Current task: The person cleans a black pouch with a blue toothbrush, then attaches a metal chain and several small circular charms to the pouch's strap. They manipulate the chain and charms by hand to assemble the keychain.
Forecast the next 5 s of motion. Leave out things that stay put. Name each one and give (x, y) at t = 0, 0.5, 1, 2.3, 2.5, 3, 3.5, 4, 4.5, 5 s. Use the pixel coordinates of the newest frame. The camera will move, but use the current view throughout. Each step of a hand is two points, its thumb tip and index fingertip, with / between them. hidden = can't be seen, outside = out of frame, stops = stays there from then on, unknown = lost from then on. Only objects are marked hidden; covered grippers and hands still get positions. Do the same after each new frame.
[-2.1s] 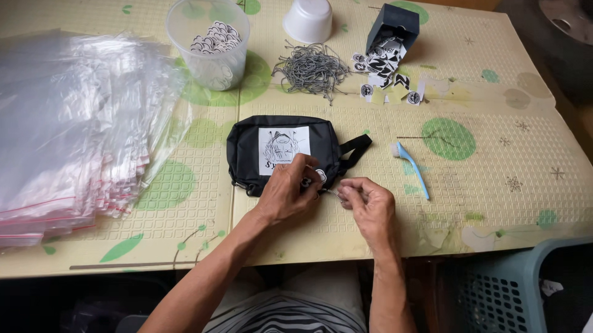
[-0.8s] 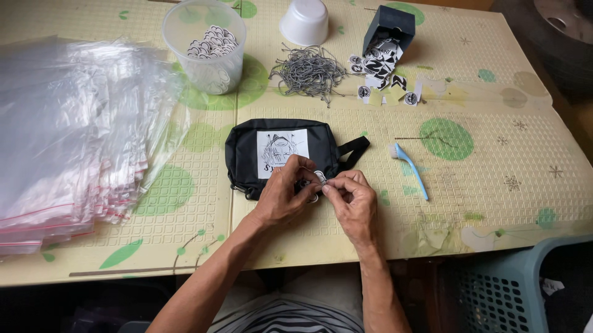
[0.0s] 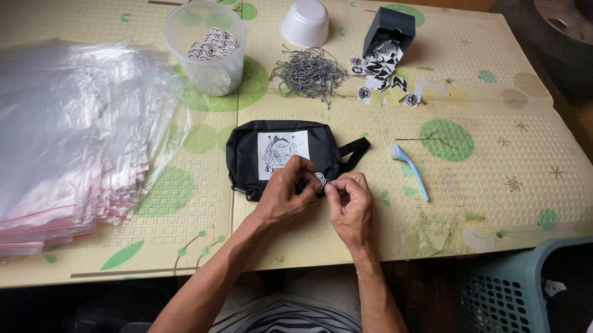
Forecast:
gray tag string: (324, 184) (322, 191) (321, 190) (322, 188) (321, 188) (319, 189) (320, 189) (331, 190) (327, 193) (336, 188)
left hand: (318, 190)/(318, 173) (319, 189)/(316, 172) (320, 190)/(317, 175) (319, 191)/(317, 175) (315, 186)/(317, 174) (316, 186)/(321, 169) (318, 192)/(322, 171) (316, 189)/(316, 175) (316, 185)/(315, 175) (318, 176)/(321, 170)
right hand: (329, 185)/(329, 188) (323, 194)/(325, 196) (323, 193)/(325, 195) (322, 191)/(325, 188) (323, 191)/(326, 188) (321, 193)/(324, 190) (321, 192)/(324, 189) (342, 190)/(340, 186) (333, 201)/(334, 202) (346, 184)/(344, 188)

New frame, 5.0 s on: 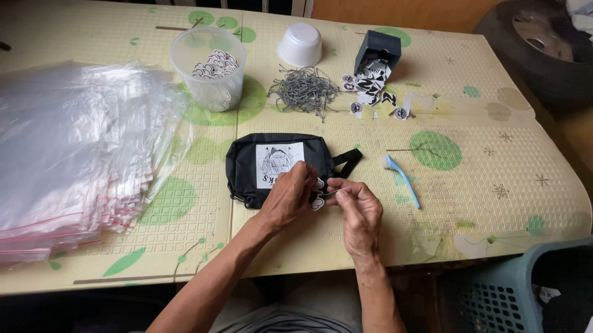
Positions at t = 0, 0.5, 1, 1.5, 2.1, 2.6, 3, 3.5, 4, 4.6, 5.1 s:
black pouch: (280, 170) (280, 170) (268, 152) stops
skull and crossbones tag: (316, 192) (317, 198) (304, 170) (305, 176) stops
gray tag string: (329, 193) (319, 174) (311, 157) (315, 160) (314, 174) (321, 189) (317, 190) (313, 170) (316, 170) (316, 173) (320, 165)
left hand: (312, 184)/(315, 178) (319, 179)/(322, 179) (303, 169)/(306, 152) (312, 175)/(312, 174) (314, 176)/(309, 173) (312, 175)/(309, 174) (312, 171)/(309, 172) (309, 168)/(307, 171) (311, 178)/(306, 174) stops
right hand: (338, 190)/(337, 194) (323, 184)/(319, 185) (311, 160)/(309, 160) (317, 161)/(315, 159) (313, 180)/(310, 174) (318, 188)/(314, 182) (311, 188)/(314, 181) (315, 179)/(312, 177) (319, 174)/(316, 177) stops

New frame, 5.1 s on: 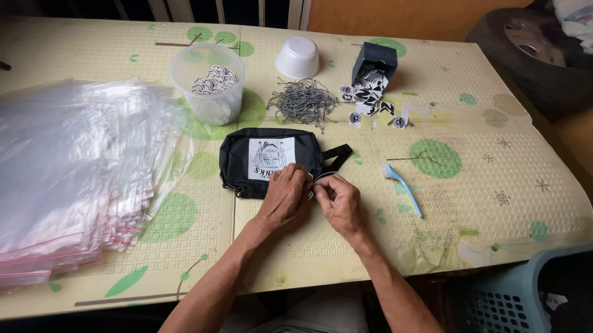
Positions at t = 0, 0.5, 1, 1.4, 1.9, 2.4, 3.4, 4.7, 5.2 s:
skull and crossbones tag: (309, 190) (306, 187) (305, 186) (309, 189) (306, 187) (305, 186) (300, 186) (295, 184) (294, 173)
gray tag string: (320, 178) (314, 185) (313, 185) (313, 186) (313, 186) (311, 186) (313, 189) (304, 192) (296, 164)
left hand: (309, 187)/(306, 185) (306, 192)/(307, 187) (307, 191)/(307, 183) (305, 190)/(306, 180) (300, 187)/(304, 176) (298, 189)/(306, 171) (289, 180)/(297, 170) (290, 169)/(286, 162) (300, 178)/(289, 160)
right hand: (318, 185)/(313, 187) (318, 187)/(313, 188) (317, 187)/(313, 188) (316, 186)/(313, 187) (318, 187)/(315, 187) (318, 188)/(316, 189) (323, 190)/(322, 192) (307, 197)/(314, 198) (303, 197)/(309, 182)

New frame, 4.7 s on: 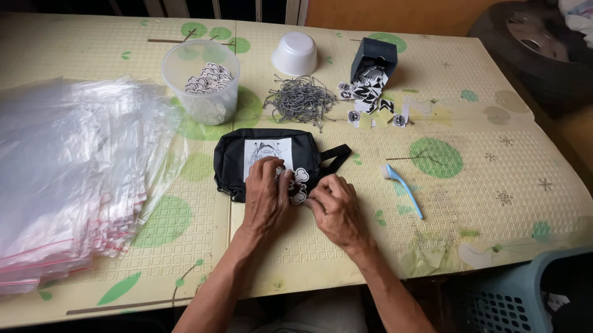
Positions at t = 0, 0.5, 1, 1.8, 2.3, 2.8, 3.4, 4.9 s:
black pouch: (267, 165) (259, 164) (274, 177) (279, 178) stops
skull and crossbones tag: (293, 186) (291, 174) (304, 188) (322, 181) (322, 181) (322, 181) (305, 191) (307, 190)
gray tag string: (302, 193) (293, 165) (307, 182) (317, 197) (317, 197) (317, 197) (315, 203) hidden
white illustrated card: (268, 159) (259, 157) (276, 174) (283, 171) (280, 169) (280, 169) (280, 169) (279, 175)
small logo sticker: (403, 115) (403, 115) (403, 115) (403, 115) (402, 101) (403, 93) (346, 106) (273, 178)
left hand: (287, 171)/(283, 164) (298, 180)/(286, 161) (306, 200)/(301, 177) (310, 199)/(304, 173) (310, 198)/(301, 176) (307, 197)/(297, 178) (297, 168)/(288, 160) (263, 168)/(268, 162)
right hand: (305, 199)/(313, 200) (301, 199)/(307, 183) (307, 214)/(316, 185) (422, 124)/(420, 123) (396, 114)/(404, 104) (401, 93)/(404, 97) (341, 113)/(347, 103) (302, 213)/(305, 183)

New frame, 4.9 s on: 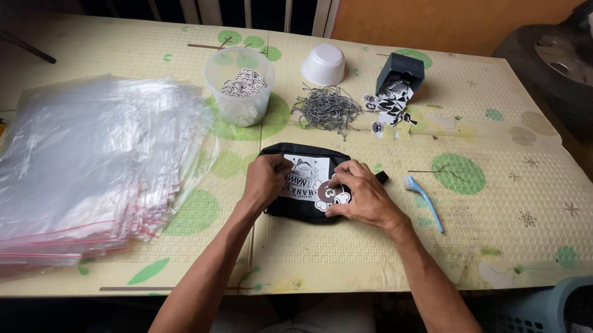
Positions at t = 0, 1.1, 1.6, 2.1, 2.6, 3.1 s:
black pouch: (304, 183) (308, 186) (311, 185) (337, 197) (348, 199) (351, 196)
skull and crossbones tag: (331, 194) (337, 200) (340, 204) (371, 217) (383, 220) (385, 218)
white illustrated card: (305, 178) (345, 194) stops
small logo sticker: (299, 180) (343, 196) stops
clear zip bag: hidden hidden (79, 181) (138, 170) (220, 187) (240, 185)
left hand: (289, 170)/(294, 165) (248, 179)/(240, 156) (87, 222)/(86, 223) (207, 177)/(195, 187) (260, 207)/(253, 194) (274, 189)/(272, 181)
right hand: (325, 216)/(329, 188) (330, 226)/(332, 193) (331, 217)/(335, 196) (387, 231)/(364, 210) (357, 239)/(367, 211) (296, 214)/(294, 202)

